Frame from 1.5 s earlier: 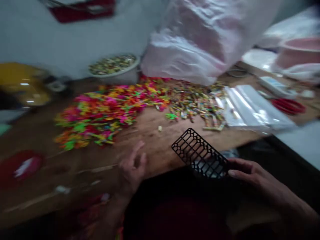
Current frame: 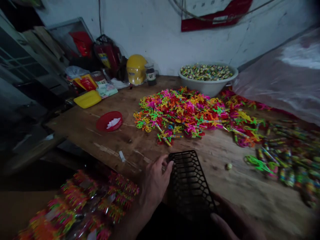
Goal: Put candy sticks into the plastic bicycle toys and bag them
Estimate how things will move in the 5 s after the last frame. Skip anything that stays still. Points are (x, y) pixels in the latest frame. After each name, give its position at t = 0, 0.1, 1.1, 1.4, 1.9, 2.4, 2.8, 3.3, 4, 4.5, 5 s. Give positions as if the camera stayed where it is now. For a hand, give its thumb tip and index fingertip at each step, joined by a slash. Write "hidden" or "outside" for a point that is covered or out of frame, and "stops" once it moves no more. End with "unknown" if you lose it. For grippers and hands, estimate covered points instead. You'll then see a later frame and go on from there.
black plastic grid rack: (190, 187) (174, 178) (159, 168) (176, 176) (182, 186) (198, 194) (191, 192) (190, 192) (196, 194) (200, 191) (200, 191)
orange and yellow toy bicycle: hidden hidden hidden hidden hidden (185, 158) (188, 159) (189, 162) (172, 161) stops
left hand: (173, 162)/(171, 158) (169, 171)/(164, 154) (156, 174)/(156, 156) (173, 179)/(173, 159) (179, 182)/(177, 161) (192, 193)/(189, 175) (172, 170)/(172, 160) (174, 172)/(169, 163) (171, 172)/(167, 164) (171, 164)/(169, 150) (174, 159)/(177, 154)

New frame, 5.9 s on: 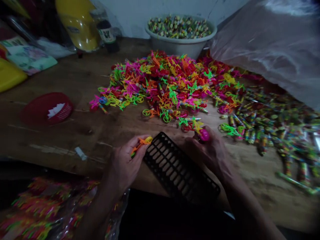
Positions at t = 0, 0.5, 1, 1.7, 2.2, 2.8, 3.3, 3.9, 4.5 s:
orange and yellow toy bicycle: (142, 145) (143, 144) (143, 144) (141, 145) (147, 139) (147, 139) (147, 136) (141, 147) (144, 144)
yellow and magenta toy bicycle: (201, 131) (173, 132) (165, 130) (158, 133) (160, 131) (159, 131) (156, 127) (155, 132) (155, 134)
green toy bicycle with red and pink wheels: (187, 123) (187, 123) (187, 123) (187, 123) (187, 123) (186, 121) (186, 119) (175, 135) (180, 138)
left hand: (147, 144)/(149, 137) (146, 145)/(152, 137) (147, 145)/(152, 137) (149, 146)/(152, 137) (154, 139)/(154, 130) (155, 138)/(154, 133) (153, 137)/(152, 133) (145, 150)/(148, 134) (143, 151)/(145, 135)
right hand: (193, 139)/(198, 141) (166, 138)/(165, 140) (164, 136)/(162, 139) (161, 136)/(160, 137) (171, 135)/(168, 138) (169, 127)/(162, 123) (194, 122)/(191, 123) (179, 151)/(177, 146) (179, 155)/(178, 149)

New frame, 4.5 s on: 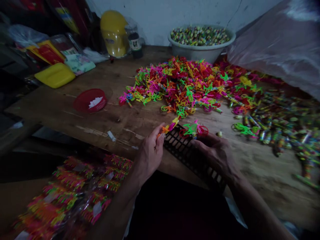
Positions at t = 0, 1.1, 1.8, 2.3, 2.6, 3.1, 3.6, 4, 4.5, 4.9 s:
orange and yellow toy bicycle: (165, 130) (166, 134) (168, 138) stops
yellow and magenta toy bicycle: (174, 123) (178, 124) (178, 126) (178, 126) (179, 125) (180, 125) (182, 124) (181, 125) (179, 126) (180, 127)
green toy bicycle with red and pink wheels: (194, 129) (199, 143) (180, 143) (177, 146) (175, 143) (173, 142) stops
left hand: (164, 135)/(165, 124) (167, 138)/(168, 127) (169, 143)/(170, 132) (169, 143)/(169, 133) (181, 149)/(169, 127) (177, 144)/(174, 126) (179, 144)/(174, 126) (179, 143)/(175, 126) (177, 137)/(174, 128) (178, 139)/(175, 123)
right hand: (194, 142)/(192, 139) (195, 148)/(191, 146) (179, 150)/(175, 146) (178, 153)/(174, 149) (176, 150)/(172, 151) (175, 149)/(171, 151) (189, 143)/(185, 135) (185, 136)/(180, 134) stops

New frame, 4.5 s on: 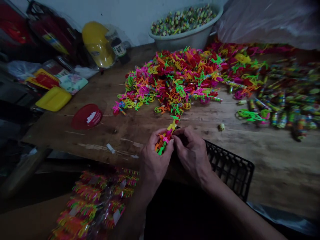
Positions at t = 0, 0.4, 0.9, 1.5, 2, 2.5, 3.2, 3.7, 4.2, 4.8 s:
pink toy bicycle with blue wheel: (119, 107) (119, 107) (117, 108) (116, 107) (112, 106) (117, 99) (151, 124) (148, 124) (144, 124) (141, 122)
yellow and lime toy bicycle: hidden hidden (147, 107) (147, 107) (140, 105) (208, 114) (213, 133) (194, 128) (190, 131) (206, 112)
left hand: (172, 141)/(167, 131) (173, 144)/(166, 127) (116, 112)/(113, 110) (114, 115)/(112, 108) (108, 113)/(110, 112) (132, 107)/(136, 108) (173, 127)/(178, 123) (168, 126)/(174, 123) (163, 126)/(167, 122) (164, 125)/(167, 122)
right hand: (177, 138)/(173, 137) (179, 138)/(173, 138) (187, 105)/(184, 100) (132, 100)/(133, 101) (126, 101)/(128, 101) (204, 118)/(206, 118) (210, 141)/(211, 136) (187, 132)/(182, 128) (186, 135)/(182, 134) (204, 124)/(203, 123)

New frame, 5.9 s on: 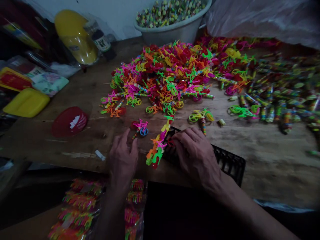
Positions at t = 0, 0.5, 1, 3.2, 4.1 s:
orange and yellow toy bicycle: (153, 151) (158, 144) (157, 149) (162, 153) hidden
green toy bicycle with red and pink wheels: (159, 153) (161, 152) (167, 157) hidden hidden
left hand: (135, 140)/(130, 131) (155, 146)/(159, 134) (149, 145)/(149, 129) (237, 197)/(238, 202) (222, 108)/(220, 107)
right hand: (176, 143)/(173, 142) (166, 156)/(161, 153) (172, 159)/(163, 151) (303, 183)/(291, 165) unknown

